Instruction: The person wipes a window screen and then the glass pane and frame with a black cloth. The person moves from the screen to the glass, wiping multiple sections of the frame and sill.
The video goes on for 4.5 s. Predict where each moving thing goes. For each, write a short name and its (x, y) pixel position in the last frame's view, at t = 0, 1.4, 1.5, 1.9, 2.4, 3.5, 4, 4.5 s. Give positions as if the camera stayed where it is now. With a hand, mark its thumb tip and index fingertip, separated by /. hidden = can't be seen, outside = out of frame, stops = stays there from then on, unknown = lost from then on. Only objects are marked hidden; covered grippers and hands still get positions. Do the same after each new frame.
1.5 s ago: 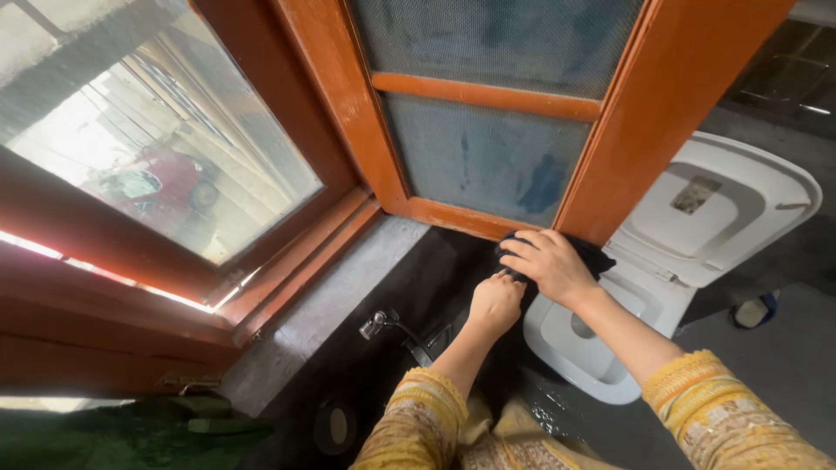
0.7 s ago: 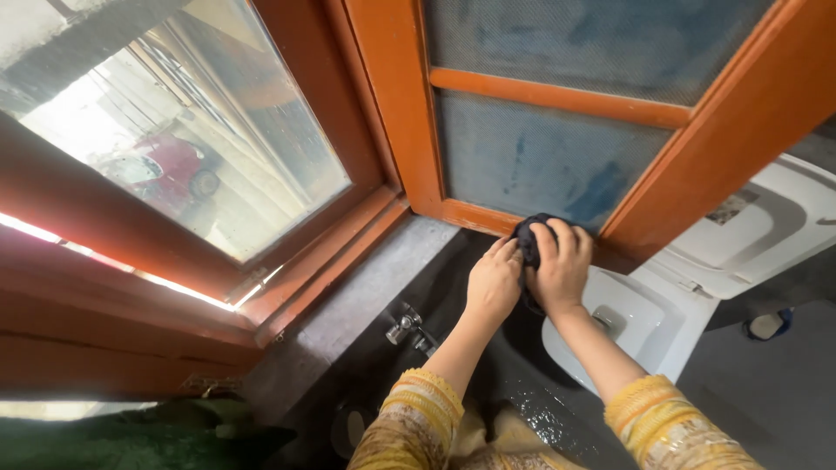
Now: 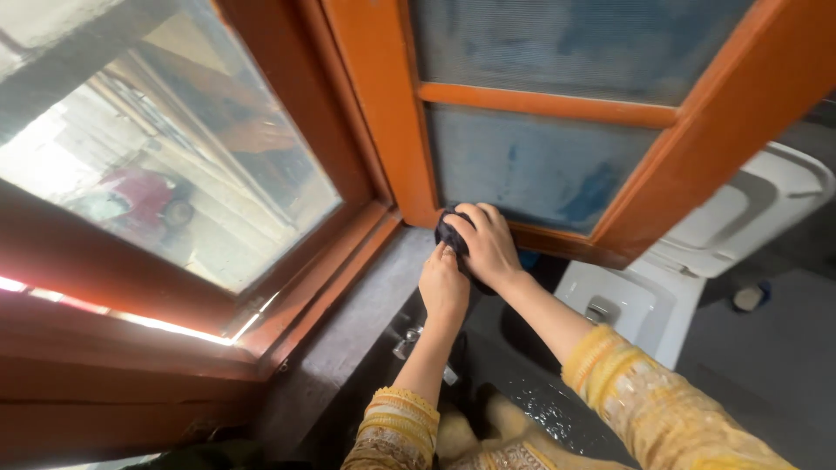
black cloth: (452, 232) (606, 259) (600, 263) (562, 267) (463, 254) (611, 137) (427, 109) (603, 129)
left hand: (449, 263)/(449, 248) (576, 281)/(598, 266) (573, 283)/(594, 269) (542, 284)/(560, 275) (461, 284)/(472, 260) (567, 154)/(605, 114) (399, 116)/(408, 82) (571, 133)/(586, 97)
right hand: (459, 238)/(446, 217) (591, 267)/(628, 263) (583, 273)/(623, 269) (534, 285)/(583, 281) (460, 293)/(486, 253) (608, 156)/(635, 106) (412, 126)/(423, 80) (594, 142)/(607, 105)

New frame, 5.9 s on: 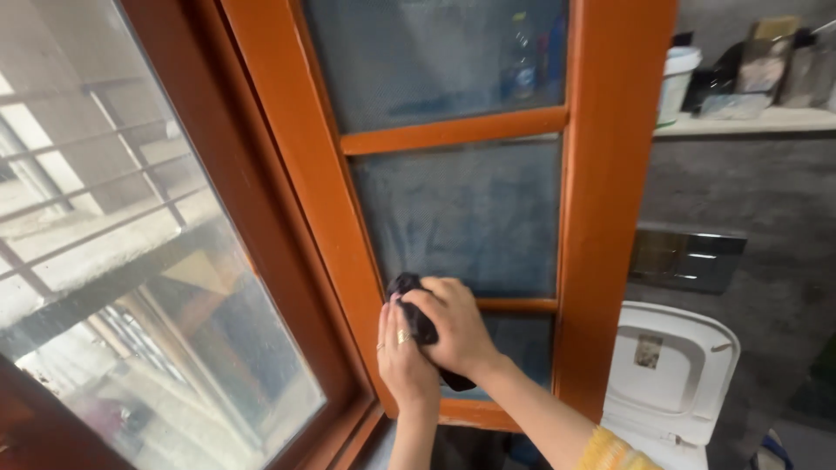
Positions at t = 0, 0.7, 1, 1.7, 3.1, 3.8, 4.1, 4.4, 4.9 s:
black cloth: (418, 317) (570, 133) (425, 163) (365, 303) (530, 362) (535, 361) (505, 395) (501, 351) (480, 157)
left hand: (412, 325)/(395, 301) (538, 151)/(553, 115) (390, 172)/(403, 157) (351, 320)/(352, 302) (482, 402)/(459, 339) (462, 378)/(463, 353) (448, 349)/(478, 341) (473, 309)/(481, 273) (428, 203)/(359, 146)
right hand: (407, 325)/(405, 302) (545, 142)/(586, 80) (416, 175)/(415, 125) (376, 317)/(346, 289) (579, 257)/(544, 276) (638, 275)/(588, 264) (589, 346)/(605, 353) (497, 438)/(495, 376) (508, 28)/outside

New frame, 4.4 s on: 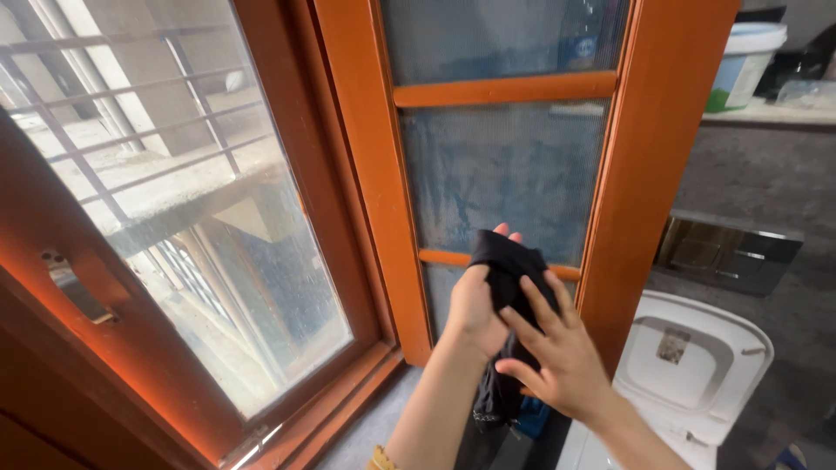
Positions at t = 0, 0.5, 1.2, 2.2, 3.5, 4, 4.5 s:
black cloth: (512, 294) (512, 111) (497, 81) (453, 181) (584, 80) (518, 128) (372, 39)
left hand: (492, 255)/(505, 229) (466, 158)/(415, 101) (436, 121)/(395, 70) (404, 140)/(392, 113) (459, 160)/(416, 97) (456, 167)/(417, 98) (411, 142)/(376, 114)
right hand: (498, 366)/(503, 310) (547, 4)/outside outside (404, 128)/(396, 114) outside (445, 35)/(452, 40) outside

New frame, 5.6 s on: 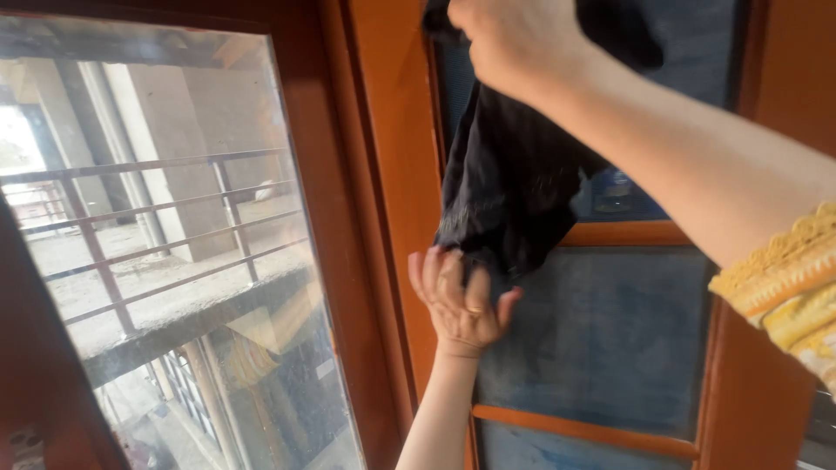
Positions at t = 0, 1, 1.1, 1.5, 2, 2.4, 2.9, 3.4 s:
black cloth: (509, 170) (542, 178) (541, 193) (585, 305) (613, 189) (598, 304) (703, 200) (672, 311)
left hand: (522, 294)/(479, 260) (514, 302)/(490, 272) (511, 306)/(489, 278) (512, 307)/(482, 261) (533, 297)/(503, 277) (524, 308)/(509, 270) (541, 308)/(533, 274) (528, 305)/(524, 264)
right hand: (479, 18)/(486, 33) (488, 38)/(466, 47) (488, 62)/(467, 71) (545, 256)/(529, 251) (571, 67)/(538, 53) (553, 232)/(529, 225) (689, 70)/(662, 48) (673, 161)/(644, 156)

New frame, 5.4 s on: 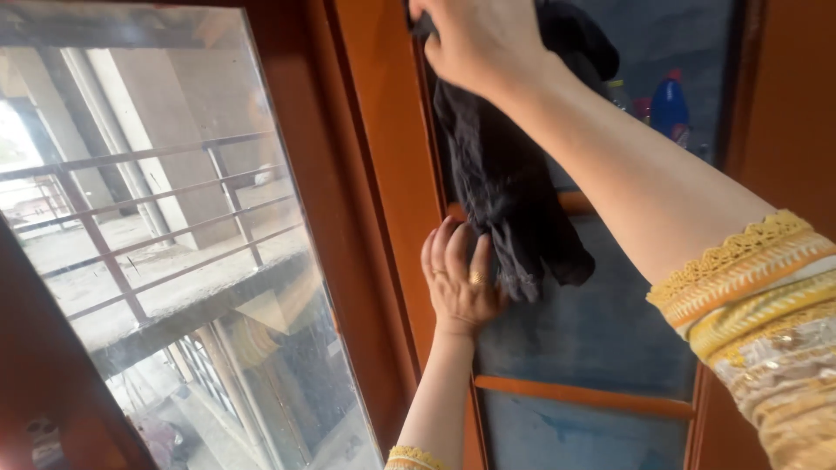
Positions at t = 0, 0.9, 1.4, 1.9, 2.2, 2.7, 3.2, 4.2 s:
black cloth: hidden (677, 315) (529, 305) (546, 285) (556, 274) (598, 213) (531, 203) (650, 348)
left hand: (503, 272)/(487, 236) (513, 279)/(507, 249) (495, 272)/(489, 253) (510, 263)/(496, 243) (509, 275)/(495, 240) (504, 275)/(510, 251) (500, 283)/(512, 256) (542, 411)/(566, 373)

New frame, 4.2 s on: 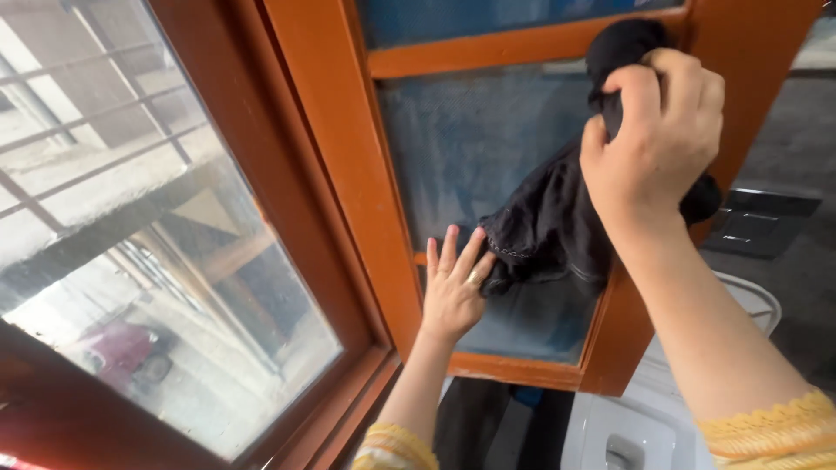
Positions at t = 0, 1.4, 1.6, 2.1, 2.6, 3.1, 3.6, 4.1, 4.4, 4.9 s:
black cloth: (568, 215) (479, 335) (568, 350) (544, 284) (497, 310) (542, 277) (478, 275) (544, 239) (534, 244) (499, 232)
left hand: (470, 289)/(493, 252) (428, 337)/(425, 322) (439, 291)/(419, 260) (462, 254)/(392, 227) (462, 271)/(395, 229) (469, 269)/(397, 226) (453, 243)/(419, 213) (514, 197)/(478, 163) (623, 201)/(608, 158) (576, 182)/(611, 145)
right hand: (624, 111)/(620, 90) (502, 290)/(500, 278) (568, 281)/(558, 273) (577, 195)/(593, 153) (434, 226)/(411, 209) (606, 174)/(591, 149) (456, 232)/(465, 182) (614, 204)/(656, 146) (608, 199)/(632, 162) (591, 217)/(621, 169)

